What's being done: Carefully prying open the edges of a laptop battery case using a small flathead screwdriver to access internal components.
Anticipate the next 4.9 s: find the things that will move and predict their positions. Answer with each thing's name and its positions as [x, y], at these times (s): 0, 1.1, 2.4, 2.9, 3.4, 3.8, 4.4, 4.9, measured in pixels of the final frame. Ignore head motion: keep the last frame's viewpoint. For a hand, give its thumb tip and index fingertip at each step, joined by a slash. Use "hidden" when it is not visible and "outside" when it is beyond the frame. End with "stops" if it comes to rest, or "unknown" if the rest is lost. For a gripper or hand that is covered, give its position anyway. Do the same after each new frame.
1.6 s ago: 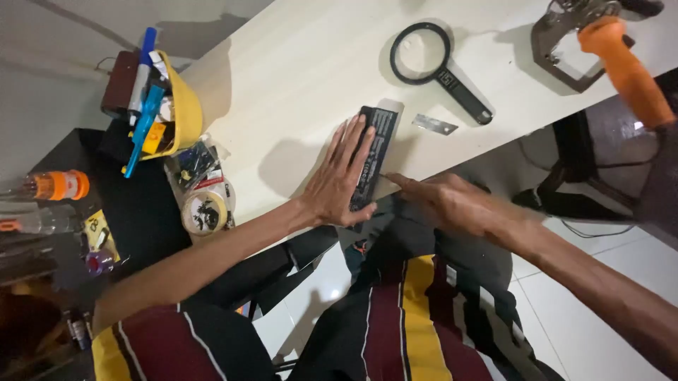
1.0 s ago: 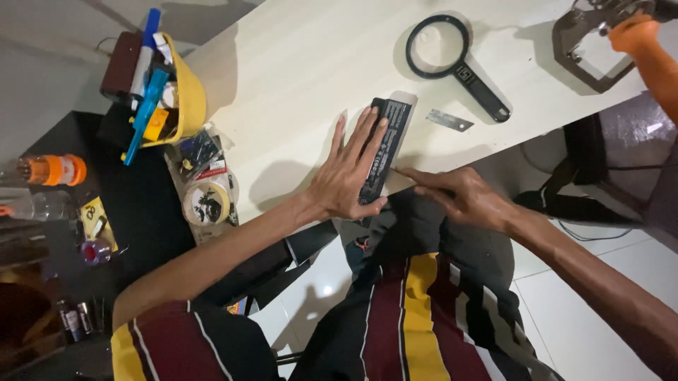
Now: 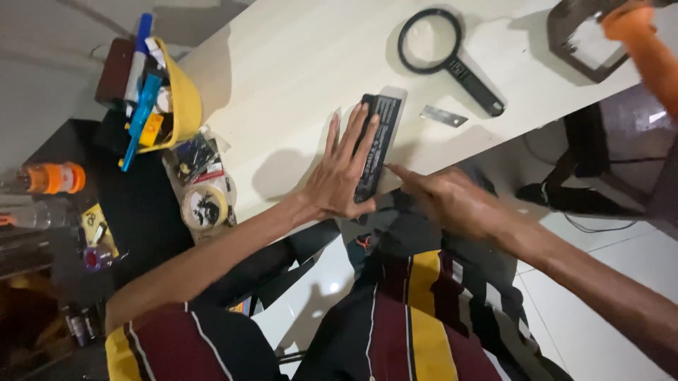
black laptop battery: [376, 147] [371, 162] [368, 157] stops
small flathead screwdriver: [393, 169] [397, 168] [389, 173] [385, 176] [395, 179] [410, 191] [407, 233] [406, 237]
left hand: [390, 201]/[379, 117] [398, 235]/[373, 150] [373, 209]/[368, 151] [365, 209]/[366, 152] [373, 208]/[364, 149] [391, 219]/[373, 152] [391, 222]/[380, 159] [377, 213]/[381, 160]
right hand: [416, 202]/[393, 171] [406, 193]/[395, 176] [416, 208]/[390, 176] [405, 205]/[386, 183] [401, 196]/[386, 169] [419, 208]/[402, 179] [406, 240]/[392, 219] [403, 245]/[387, 225]

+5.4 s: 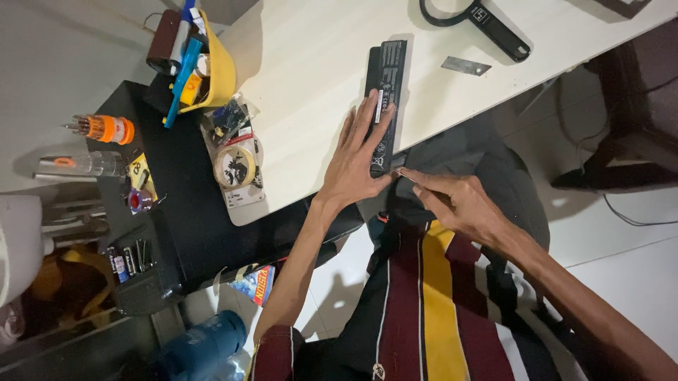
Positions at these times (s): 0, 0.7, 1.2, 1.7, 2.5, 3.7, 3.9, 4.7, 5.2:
black laptop battery: [383, 108] [381, 105] [378, 104] [376, 103] [376, 99] [348, 123] [348, 123] [363, 110] [362, 109]
small flathead screwdriver: [422, 185] [427, 182] [421, 181] [403, 180] hidden hidden hidden hidden hidden
black magnifying glass: [472, 11] [472, 11] [472, 11] [472, 11] [472, 11] [457, 74] [425, 161] [414, 194] [415, 195]
left hand: [399, 168]/[397, 105] [391, 154]/[391, 113] [381, 151]/[382, 109] [376, 151]/[377, 108] [393, 153]/[381, 109] [360, 295]/[370, 244] [353, 199]/[349, 177] [372, 167]/[359, 133] [374, 165]/[358, 133]
right hand: [418, 194]/[404, 175] [425, 191]/[415, 172] [414, 189]/[401, 167] [402, 191]/[391, 167] [430, 156]/[423, 140] [480, 106]/[494, 83] [446, 183]/[455, 155] [439, 207]/[445, 190] [442, 209]/[445, 190]

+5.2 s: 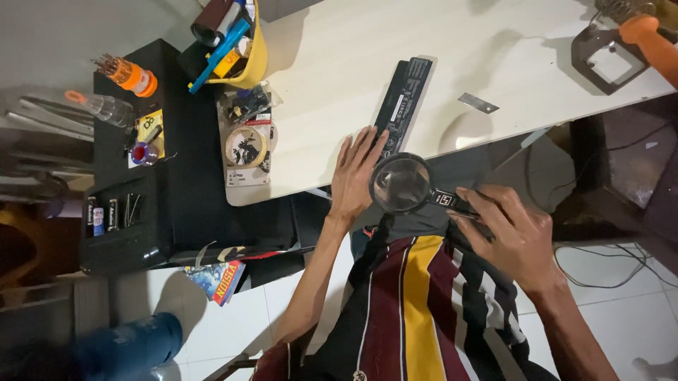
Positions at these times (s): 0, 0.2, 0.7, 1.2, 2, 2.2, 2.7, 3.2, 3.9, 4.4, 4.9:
black magnifying glass: [430, 195] [430, 191] [522, 77] stops
left hand: [389, 168]/[385, 134] [392, 170]/[384, 134] [388, 170]/[385, 129] [413, 90]/[403, 53] [427, 100]/[423, 58] stops
right hand: [454, 210]/[462, 191] [451, 209]/[463, 188] [528, 104]/[545, 104] [520, 105]/[534, 83] [426, 185]/[419, 168] [425, 185]/[418, 167] [424, 184]/[417, 166] [424, 183]/[416, 164] [424, 182]/[416, 164] [422, 182]/[412, 165] [425, 183]/[407, 159]

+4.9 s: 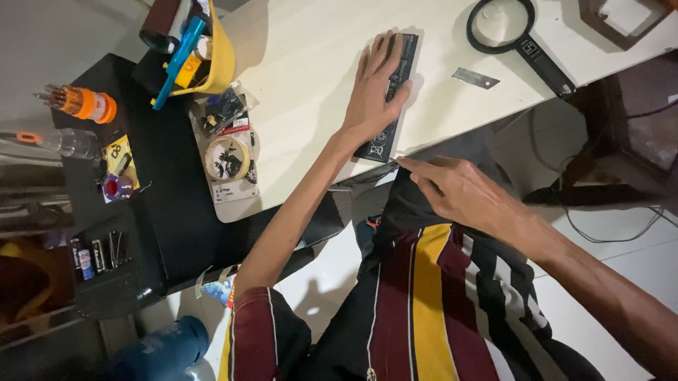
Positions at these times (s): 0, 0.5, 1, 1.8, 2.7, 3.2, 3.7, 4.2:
left hand: [410, 80]/[400, 36] [415, 83]/[406, 39] [414, 84]/[404, 36] [413, 84]/[403, 39] [417, 84]/[407, 42] [408, 81]/[395, 42] [399, 77]/[394, 45] [399, 80]/[399, 50]
right hand: [420, 182]/[398, 158] [420, 182]/[395, 153] [410, 181]/[395, 161] [410, 181]/[390, 161] [405, 183]/[392, 162] stops

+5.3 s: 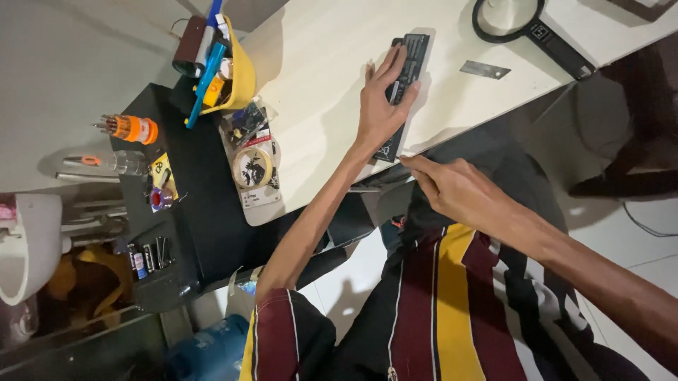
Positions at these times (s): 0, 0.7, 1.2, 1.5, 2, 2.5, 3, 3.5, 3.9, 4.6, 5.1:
left hand: [418, 82]/[406, 47] [419, 82]/[406, 47] [417, 81]/[405, 46] [407, 73]/[404, 44] stops
right hand: [420, 180]/[399, 157] [418, 179]/[401, 161] [415, 183]/[400, 156] [416, 181]/[403, 155] [419, 172]/[403, 154] [418, 173]/[403, 150] [417, 175]/[403, 149] [417, 173]/[401, 149] [417, 169]/[398, 149] stops

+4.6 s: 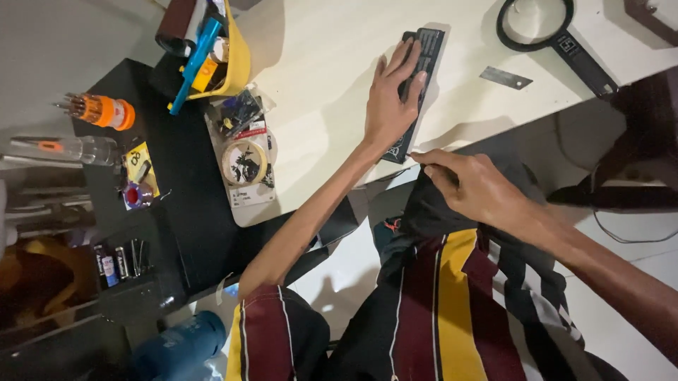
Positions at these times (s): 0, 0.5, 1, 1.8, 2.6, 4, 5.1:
small flathead screwdriver: [423, 163] [424, 163] [424, 163] [425, 163] [423, 163] [437, 170] [437, 154]
left hand: [424, 75]/[419, 42] [423, 76]/[420, 44] [424, 77]/[421, 45] [423, 76]/[421, 44] [438, 85]/[425, 44] [434, 163]/[435, 89] [391, 160]/[417, 84]
right hand: [432, 175]/[412, 157] [431, 176]/[411, 158] [432, 176]/[413, 157] [431, 171]/[413, 157] [429, 172]/[411, 158] [442, 180]/[418, 164] [453, 171]/[423, 147]

